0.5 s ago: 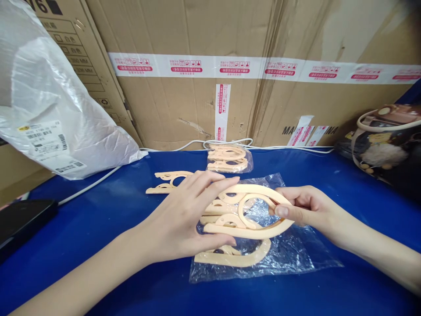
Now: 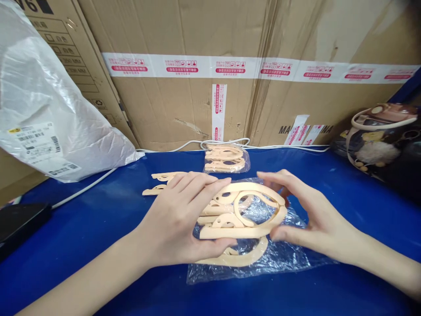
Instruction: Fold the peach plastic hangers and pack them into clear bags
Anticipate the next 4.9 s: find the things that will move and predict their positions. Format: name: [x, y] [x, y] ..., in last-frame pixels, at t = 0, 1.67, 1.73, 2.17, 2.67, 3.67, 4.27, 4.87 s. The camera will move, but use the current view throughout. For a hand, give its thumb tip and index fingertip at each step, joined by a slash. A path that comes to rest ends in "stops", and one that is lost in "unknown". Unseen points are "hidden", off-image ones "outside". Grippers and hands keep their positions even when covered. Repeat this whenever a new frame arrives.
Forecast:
peach folding plastic hanger: [242, 211] [241, 241] [237, 241] [233, 242] stops
clear plastic bag with peach hangers: [253, 237] [247, 229] [247, 229] [248, 230] stops
left hand: [230, 233]/[232, 184] [188, 255]/[180, 266] [189, 256]/[180, 267] [192, 259]/[189, 266] unknown
right hand: [267, 233]/[258, 188] [282, 251]/[249, 199] [279, 252]/[246, 201] [273, 254]/[242, 203] [273, 231]/[254, 173] [273, 224]/[254, 179] [272, 224]/[252, 181] [274, 200]/[261, 172]

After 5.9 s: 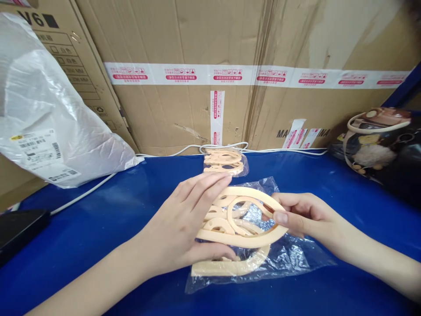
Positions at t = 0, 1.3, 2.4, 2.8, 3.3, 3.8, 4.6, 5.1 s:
peach folding plastic hanger: [238, 216] [310, 184] [239, 220] [227, 222] [230, 222] [230, 222] [230, 222] [224, 219]
clear plastic bag with peach hangers: [250, 237] [249, 235] [248, 236] [247, 235] [250, 234] [256, 233] [233, 226] [227, 228]
left hand: [237, 258]/[234, 181] [207, 255]/[211, 187] [209, 259]/[213, 191] [210, 249]/[215, 192] [243, 262]/[238, 199] [284, 315]/[278, 235] [305, 315]/[320, 300] [255, 284]/[257, 270]
right hand: [270, 215]/[270, 228] [319, 194]/[296, 162] [275, 231]/[252, 186] [262, 223]/[247, 189] [269, 192]/[263, 169] [272, 185]/[258, 173] [247, 188]/[259, 196] [240, 188]/[241, 187]

